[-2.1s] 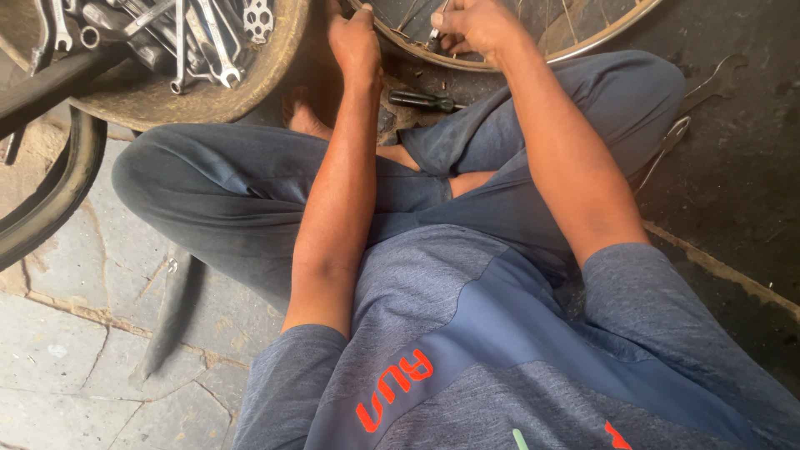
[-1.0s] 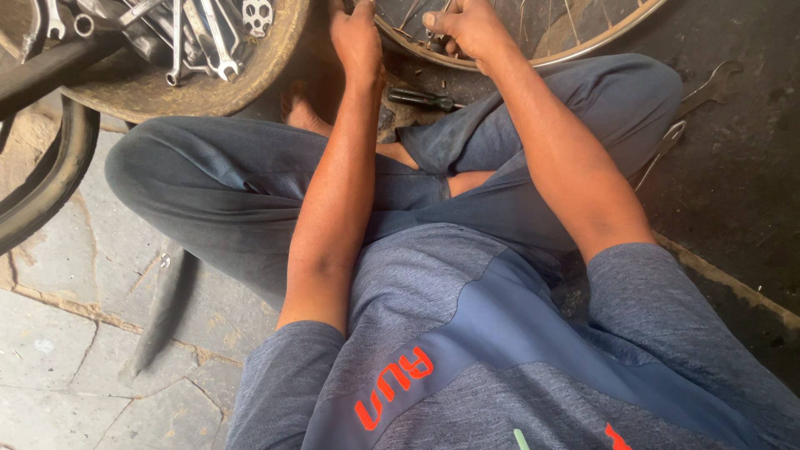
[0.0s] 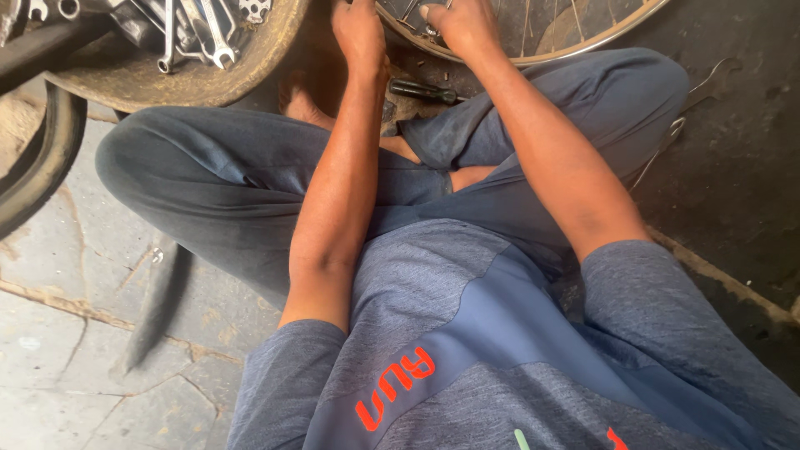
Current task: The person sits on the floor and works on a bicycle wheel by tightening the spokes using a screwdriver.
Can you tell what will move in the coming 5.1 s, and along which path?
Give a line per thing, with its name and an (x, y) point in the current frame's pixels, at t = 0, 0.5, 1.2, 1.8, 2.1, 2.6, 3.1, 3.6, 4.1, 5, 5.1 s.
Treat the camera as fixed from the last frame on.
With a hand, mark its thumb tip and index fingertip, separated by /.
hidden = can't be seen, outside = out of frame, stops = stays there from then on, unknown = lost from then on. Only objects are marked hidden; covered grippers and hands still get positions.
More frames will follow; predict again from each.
small metal ring spoke wrench: (431, 27) (442, 24) (442, 31) (439, 30) (437, 33) (438, 26) (445, 18) (450, 26) (439, 29) stops
right hand: (426, 9)/(443, 0) (437, 6)/(442, 3) (435, 11)/(443, 16) (437, 16)/(438, 14) (434, 16)/(440, 18) (431, 9)/(442, 9) (454, 6)/(451, 9) (455, 3)/(447, 10) (441, 13)/(438, 11) stops

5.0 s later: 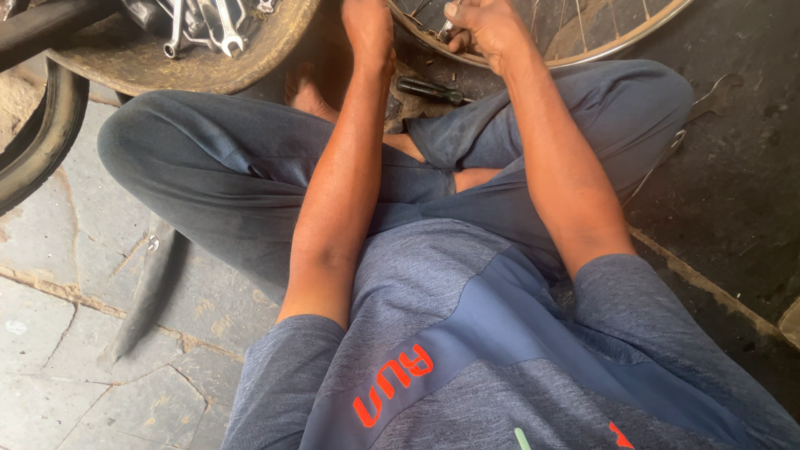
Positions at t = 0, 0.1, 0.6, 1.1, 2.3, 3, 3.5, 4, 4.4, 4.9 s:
small metal ring spoke wrench: (446, 29) (446, 25) (453, 26) (452, 24) (464, 19) (447, 25) (446, 30) (444, 27) (442, 29) (451, 16)
left hand: outside/(377, 2) outside/(378, 1) outside/(379, 4) outside/(378, 8) outside/(379, 4) outside/(381, 4) outside/(380, 3) outside/(379, 6) outside (446, 18)/outside
right hand: (447, 10)/(450, 12) (452, 11)/(450, 12) (454, 9)/(456, 11) (462, 11)/(458, 10) outside/(467, 2) (453, 7)/(450, 11) (450, 18)/(448, 13) (448, 14)/(447, 15) (445, 20)/(444, 19) outside/(445, 5)

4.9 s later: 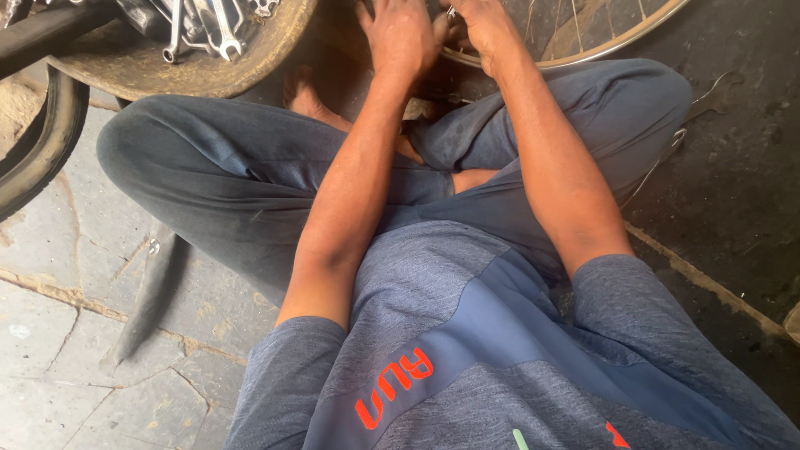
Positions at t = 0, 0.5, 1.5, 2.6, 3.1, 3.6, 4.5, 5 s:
metal pliers: hidden hidden hidden (590, 38) (518, 48) (530, 28) (482, 56) (476, 50)
spoked bicycle wheel: (538, 15) (547, 12) outside outside outside outside outside outside
left hand: (445, 17)/outside (450, 27)/outside (445, 28)/outside (444, 31)/outside (451, 23)/outside (452, 25)/outside (435, 35)/outside (439, 34)/outside
right hand: outside/(444, 4) outside (663, 158)/(646, 164) (561, 62)/outside (510, 58)/(521, 22) (516, 50)/(540, 3) (476, 82)/(482, 39) (481, 74)/(486, 28)

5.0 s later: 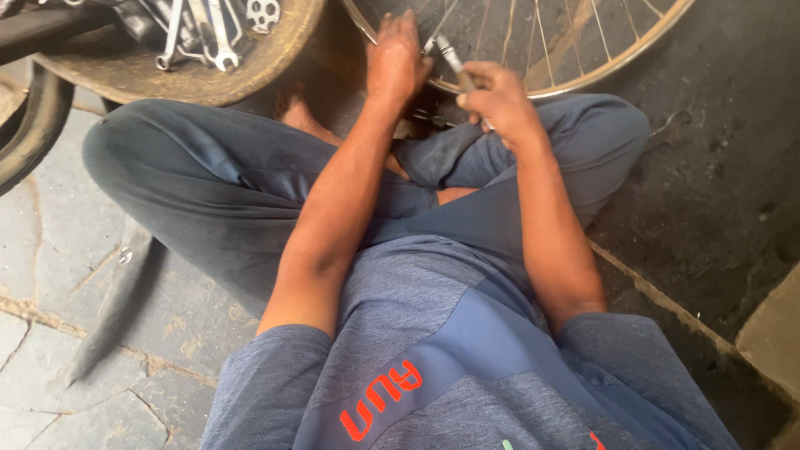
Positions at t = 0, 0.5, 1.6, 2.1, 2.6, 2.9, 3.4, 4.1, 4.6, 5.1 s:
metal pliers: (462, 77) (468, 71) (506, 57) (491, 58) (456, 72) (518, 56) (445, 96) (415, 117) stops
spoked bicycle wheel: (519, 25) (522, 28) (539, 33) (534, 37) (516, 37) (536, 39) (525, 37) (539, 21) (528, 16) (524, 27)
left hand: (427, 62)/(407, 11) (428, 64)/(408, 13) (433, 61)/(415, 11) (433, 59)/(412, 19) (422, 61)/(405, 9) (432, 61)/(410, 14) (411, 61)/(417, 15) (403, 26)/(387, 30) (401, 27)/(382, 29) (377, 5)/(356, 17)
right hand: (467, 98)/(471, 60) (468, 107)/(475, 59) (483, 93)/(510, 39) (480, 99)/(501, 47) (467, 113)/(480, 67) (485, 91)/(514, 47) (457, 137)/(467, 89) (442, 82)/(449, 60) (425, 93)/(433, 70) (427, 34)/(429, 26)

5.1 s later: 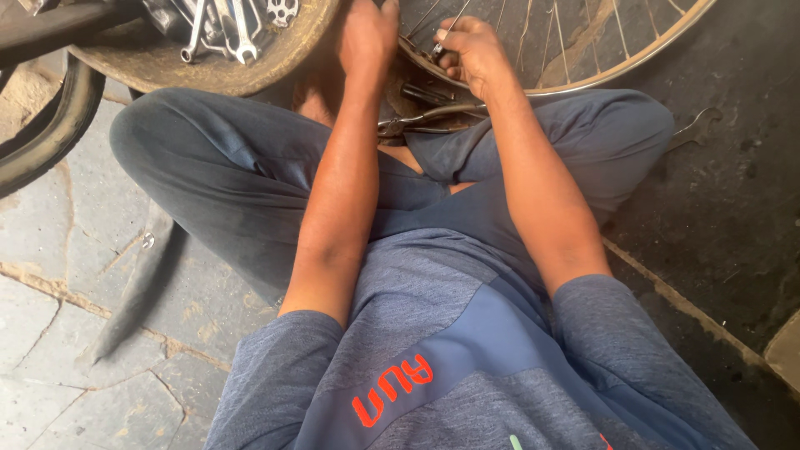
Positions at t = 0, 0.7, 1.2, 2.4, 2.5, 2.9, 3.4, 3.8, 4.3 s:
small metal ring spoke wrench: (439, 49) (457, 62) hidden (449, 52) (450, 53) (455, 53) (451, 48) (458, 66) (455, 53)
spoked bicycle wheel: (544, 25) (532, 3) (531, 38) (532, 1) outside outside (536, 1) outside outside
left hand: (391, 5)/(371, 17) (379, 3)/(375, 11) (387, 19)/(372, 28) (463, 71)/(449, 65) (457, 69)/(446, 64) (451, 67)/(443, 62) (448, 74)/(440, 64) (450, 72)/(438, 67) (454, 68)/(439, 56)
right hand: (442, 34)/(444, 26) (457, 53)/(460, 53) (455, 58)/(473, 54) (452, 50)/(475, 60) (452, 51)/(474, 61) (453, 43)/(473, 63) (452, 46)/(470, 67) (458, 44)/(463, 57) (451, 54)/(446, 47)

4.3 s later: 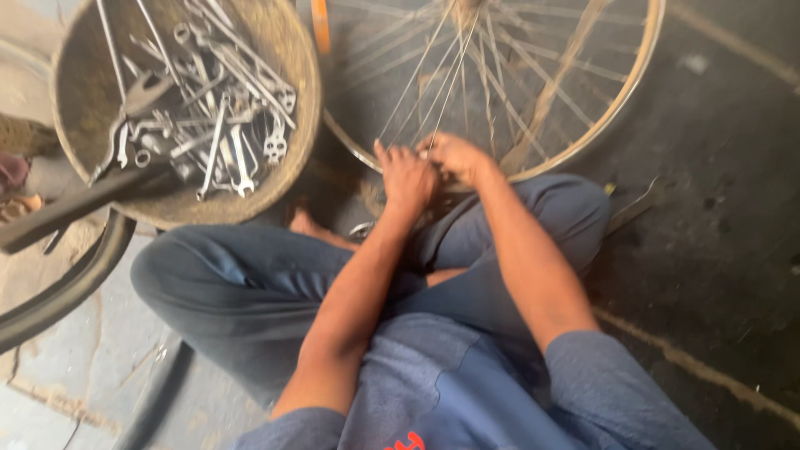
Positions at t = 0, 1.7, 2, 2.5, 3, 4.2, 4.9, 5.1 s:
small metal ring spoke wrench: (426, 153) (438, 180) (431, 185) (438, 185) hidden (404, 196) (410, 192) (419, 188)
spoked bicycle wheel: (475, 44) (498, 176) (493, 182) (487, 169) (418, 31) (448, 89) (468, 131) (474, 138)
left hand: (427, 164)/(414, 157) (421, 180)/(419, 174) (417, 184)/(418, 177) (415, 182)/(416, 179) (391, 195)/(386, 189) (401, 183)/(390, 175) (404, 183)/(402, 169) (407, 182)/(402, 171)
right hand: (424, 154)/(419, 149) (441, 162)/(448, 165) (435, 175)/(438, 174) (437, 169)/(438, 173) (403, 192)/(410, 189) (413, 193)/(413, 187) (428, 196)/(426, 187) (425, 192)/(431, 187)

